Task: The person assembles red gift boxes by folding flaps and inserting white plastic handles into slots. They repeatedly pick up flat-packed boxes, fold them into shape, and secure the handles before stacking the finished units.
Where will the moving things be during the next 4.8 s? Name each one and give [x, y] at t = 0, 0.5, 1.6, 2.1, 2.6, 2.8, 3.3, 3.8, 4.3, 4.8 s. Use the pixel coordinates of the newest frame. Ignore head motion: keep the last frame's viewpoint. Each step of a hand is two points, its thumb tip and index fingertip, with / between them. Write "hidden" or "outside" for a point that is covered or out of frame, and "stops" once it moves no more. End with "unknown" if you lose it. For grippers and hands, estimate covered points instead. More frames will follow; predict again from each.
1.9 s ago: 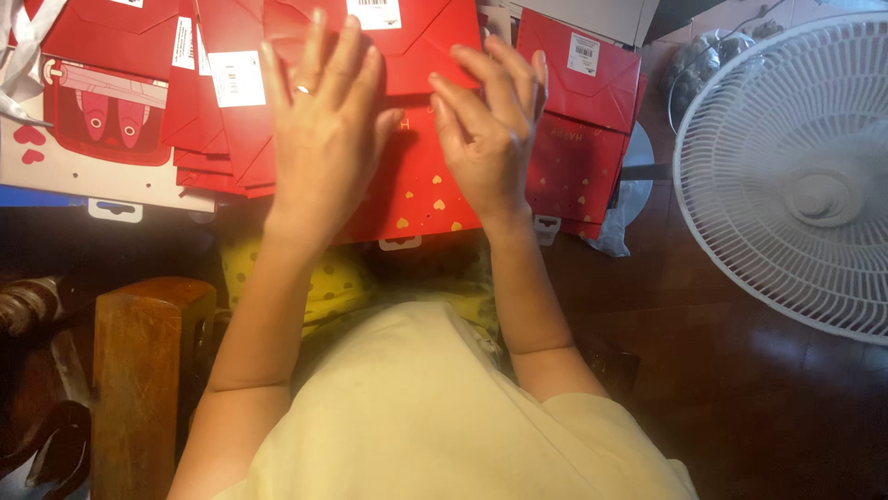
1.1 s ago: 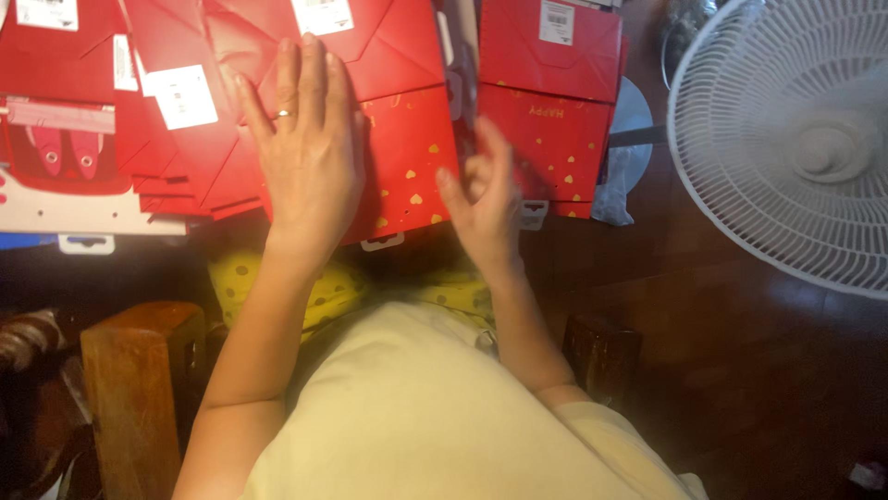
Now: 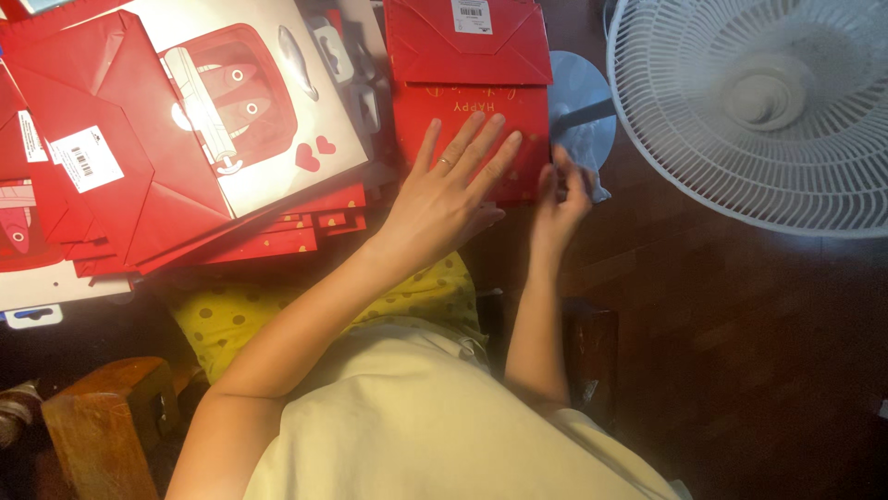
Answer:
white ribbon handle: [297, 62] [297, 62] [300, 94] [210, 97] [271, 89] [259, 89] [249, 89] [242, 98] stops
left hand: [496, 214]/[512, 134] [344, 139]/[292, 70] [311, 138]/[296, 141] [221, 137]/[219, 113] [310, 149]/[295, 137] [302, 153]/[290, 140] [289, 139]/[268, 140] [278, 149]/[263, 148] stops
right hand: [553, 165]/[559, 147] [371, 162]/[447, 95] [328, 161]/[318, 112] [313, 160]/[315, 114] [335, 158]/[322, 117] [334, 153]/[326, 112] [334, 147]/[324, 114] [308, 154]/[298, 130] [310, 152]/[307, 137] [317, 162]/[307, 132]

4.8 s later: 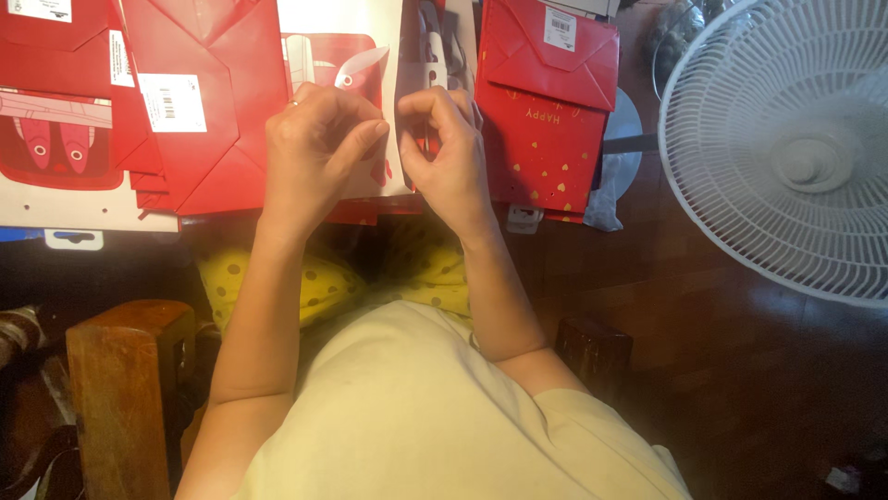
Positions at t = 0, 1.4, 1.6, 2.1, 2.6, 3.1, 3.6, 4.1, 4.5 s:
white ribbon handle: [355, 68] [362, 82] [364, 83] [364, 84] [365, 82] [365, 80] [369, 81] [364, 77] [354, 52]
left hand: [379, 122]/[365, 118] [383, 133]/[381, 114] [379, 133]/[381, 115] [379, 133]/[381, 117] [384, 132]/[378, 122] [379, 130]/[372, 120] [394, 139]/[383, 124] [378, 126]/[371, 120] [355, 75]/[342, 41]
right hand: [404, 140]/[405, 108] [406, 138]/[410, 127] [406, 140]/[412, 128] [404, 140]/[410, 128] [407, 136]/[411, 128] [403, 136]/[410, 126] [409, 137]/[416, 131] [399, 132]/[418, 120] [407, 130]/[426, 117]

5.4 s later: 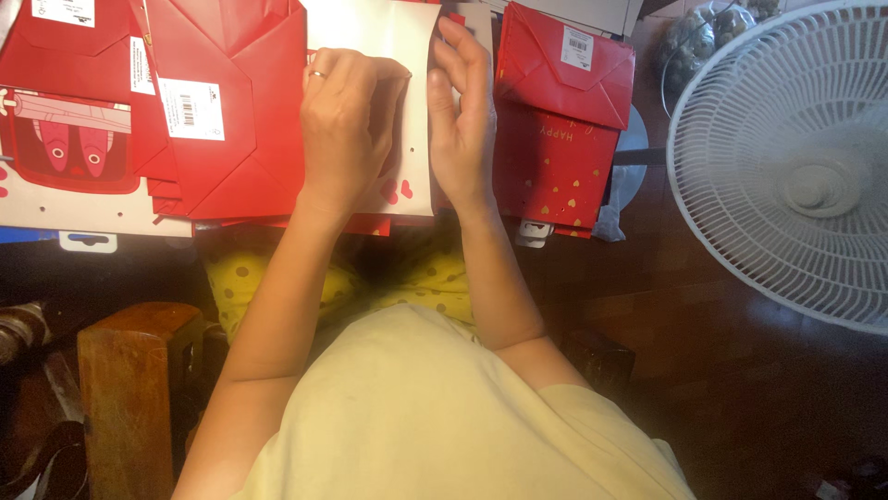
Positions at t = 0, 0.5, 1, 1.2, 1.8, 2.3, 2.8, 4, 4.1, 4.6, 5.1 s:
left hand: [394, 79]/[395, 75] [393, 75]/[392, 72] [395, 77]/[394, 75] [397, 82]/[394, 75] [394, 87]/[404, 69] [386, 90]/[410, 64] [402, 83]/[405, 66] [406, 80]/[401, 72] [405, 81]/[401, 70] [404, 77]/[399, 74] [404, 91]/[403, 84]
right hand: [435, 74]/[438, 31] [424, 92]/[427, 69] [425, 88]/[432, 70] [426, 89]/[431, 74] [423, 89]/[429, 78] [424, 91]/[430, 80] [429, 92]/[430, 76] [427, 87]/[431, 78] [427, 86]/[430, 78] [441, 79]/[433, 61] [422, 90]/[414, 75]

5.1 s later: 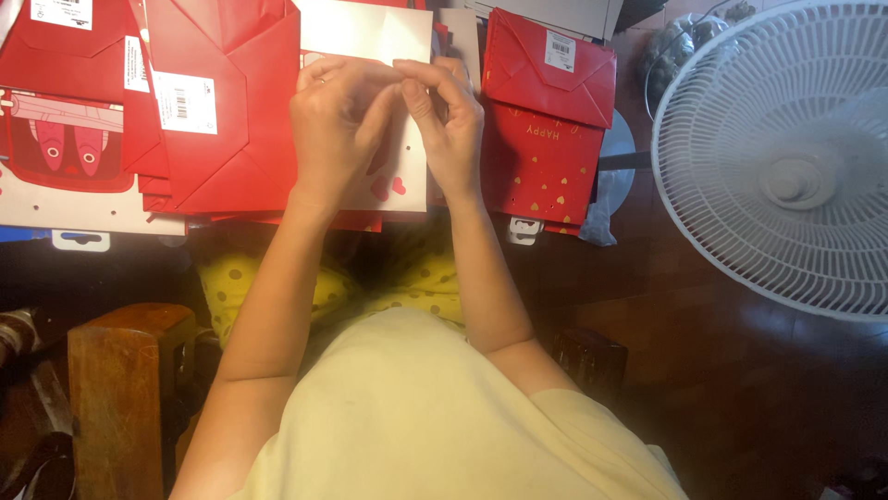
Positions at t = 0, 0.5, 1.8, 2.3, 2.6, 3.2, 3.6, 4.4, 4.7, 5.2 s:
white and red gift bag with fish print: [296, 106] [294, 108] [283, 112] [283, 112] [283, 112] [295, 112] [303, 105] [307, 108] [316, 109] [315, 111]
white ribbon handle: [398, 81] [400, 84] [270, 68] outside outside hidden hidden hidden hidden hidden
left hand: [393, 85]/[391, 78] [389, 86]/[384, 79] [111, 108]/[100, 89] outside outside [286, 129]/[236, 62] [319, 152]/[187, 52] [308, 153]/[231, 54] [295, 126]/[274, 62] [299, 139]/[276, 87]
right hand: [410, 85]/[402, 71] [414, 84]/[409, 96] [466, 39]/[454, 42] outside unknown

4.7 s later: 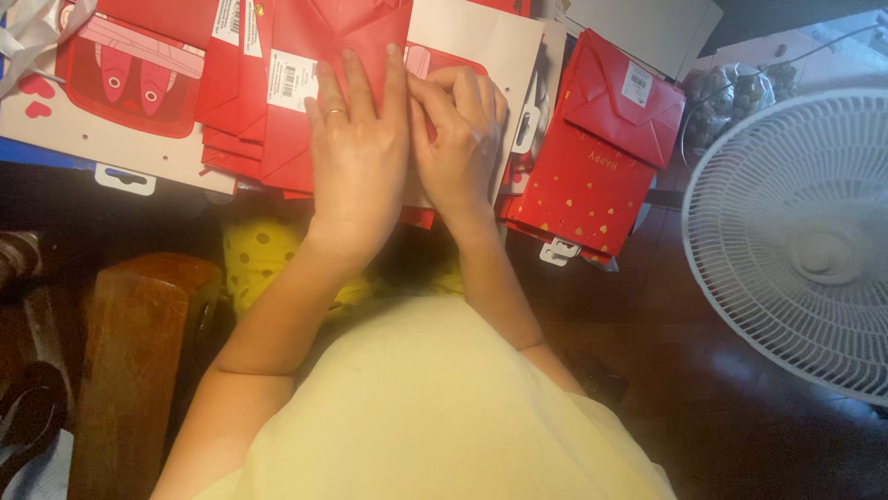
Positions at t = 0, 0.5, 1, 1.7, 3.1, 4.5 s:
left hand: [382, 111]/[383, 42] [381, 124]/[373, 67] [381, 129]/[382, 93] [386, 119]/[384, 102] [376, 112]/[380, 77] [369, 116]/[380, 87]
right hand: [411, 100]/[410, 80] [407, 96]/[406, 76] [407, 100]/[410, 83] [403, 105]/[410, 89] [399, 100]/[405, 92] [396, 87]/[407, 82]

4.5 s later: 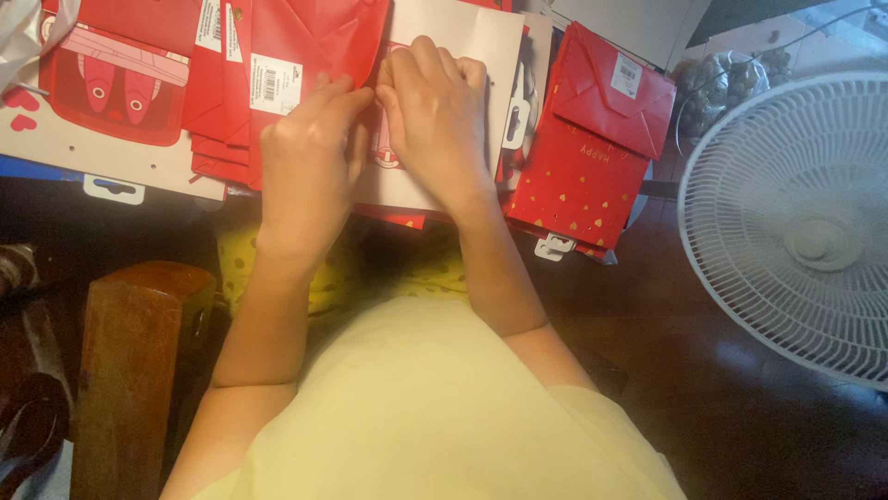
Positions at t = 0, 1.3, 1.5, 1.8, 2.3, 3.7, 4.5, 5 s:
left hand: [353, 118]/[362, 89] [371, 114]/[363, 89] [372, 115]/[361, 90] [382, 124]/[370, 104] [359, 147]/[356, 121] [5, 174]/[20, 191] [418, 203]/[406, 164] [441, 201]/[444, 191]
right hand: [380, 88]/[390, 83] [388, 106]/[397, 101] [396, 100]/[409, 98] [401, 100]/[413, 99] [398, 133]/[421, 102] [141, 282]/[98, 282] [470, 172]/[473, 167] [514, 155]/[508, 120]

